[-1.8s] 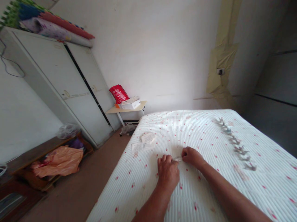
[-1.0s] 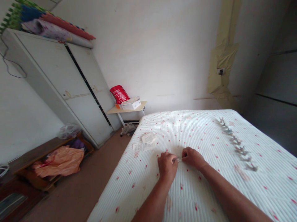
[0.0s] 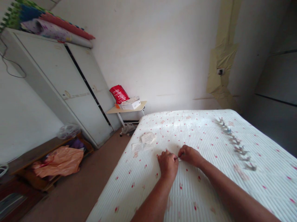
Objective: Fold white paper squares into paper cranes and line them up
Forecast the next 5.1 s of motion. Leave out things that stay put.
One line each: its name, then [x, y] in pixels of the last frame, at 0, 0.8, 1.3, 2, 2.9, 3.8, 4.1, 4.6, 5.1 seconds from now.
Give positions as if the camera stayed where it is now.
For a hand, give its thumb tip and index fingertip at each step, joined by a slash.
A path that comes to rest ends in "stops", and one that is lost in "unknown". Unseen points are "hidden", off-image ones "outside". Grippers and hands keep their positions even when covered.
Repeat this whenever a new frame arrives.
right hand: [183, 156]/[179, 158] [182, 157]/[179, 158] [182, 158]/[179, 160] [182, 159]/[179, 160] [182, 158]/[180, 161] [182, 160]/[182, 164] [182, 159]/[181, 163] stops

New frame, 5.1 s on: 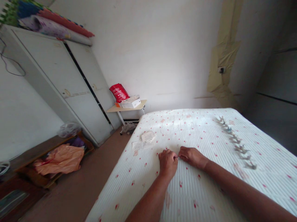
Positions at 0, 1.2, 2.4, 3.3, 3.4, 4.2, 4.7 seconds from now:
left hand: [175, 158]/[177, 159] [175, 157]/[177, 160] [175, 158]/[177, 158] [174, 158]/[178, 160] [174, 158]/[177, 159] [173, 159]/[177, 151] [174, 158]/[177, 149]

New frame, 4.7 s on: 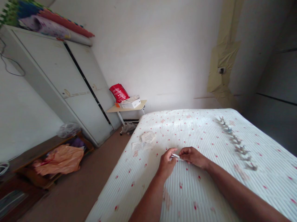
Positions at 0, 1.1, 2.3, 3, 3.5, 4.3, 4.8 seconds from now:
left hand: [174, 159]/[177, 150] [174, 159]/[173, 149] [173, 158]/[176, 157] [173, 159]/[176, 160] [174, 159]/[177, 160] stops

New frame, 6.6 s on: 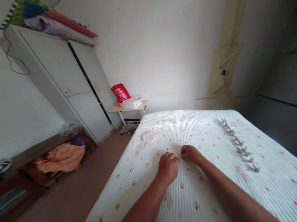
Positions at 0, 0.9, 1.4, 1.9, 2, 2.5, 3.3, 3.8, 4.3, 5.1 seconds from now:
left hand: [176, 162]/[179, 163] [181, 164]/[177, 160] [176, 162]/[177, 159] [173, 159]/[176, 161] [172, 159]/[176, 161] [170, 159]/[175, 160] [171, 162]/[174, 165] [173, 162]/[173, 166] stops
right hand: [184, 156]/[182, 155] [186, 157]/[181, 160] [183, 157]/[177, 159] [181, 158]/[177, 160] [180, 158]/[177, 160] [179, 159]/[177, 161] [179, 157]/[178, 161] [180, 157]/[178, 158] stops

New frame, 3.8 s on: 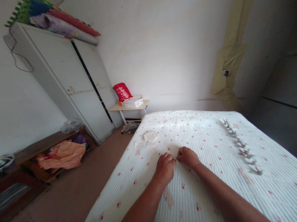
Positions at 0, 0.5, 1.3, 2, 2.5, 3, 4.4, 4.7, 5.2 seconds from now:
left hand: [174, 163]/[174, 167] [172, 164]/[176, 166] [174, 164]/[176, 166] [173, 164]/[176, 165] [173, 164]/[176, 165] [173, 164]/[176, 165] [171, 159]/[173, 157] stops

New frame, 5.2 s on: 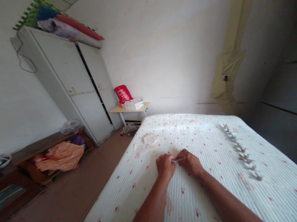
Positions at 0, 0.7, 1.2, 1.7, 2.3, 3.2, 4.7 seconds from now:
left hand: [172, 162]/[175, 160] [172, 162]/[173, 159] [171, 163]/[174, 160] [172, 163]/[174, 162] [172, 163]/[174, 163] [172, 162]/[174, 163] [174, 169]/[180, 165]
right hand: [182, 162]/[177, 160] [182, 162]/[177, 161] [181, 161]/[178, 162] [182, 161]/[178, 163] [181, 162]/[179, 166] [177, 162]/[178, 166] [182, 159]/[181, 162]

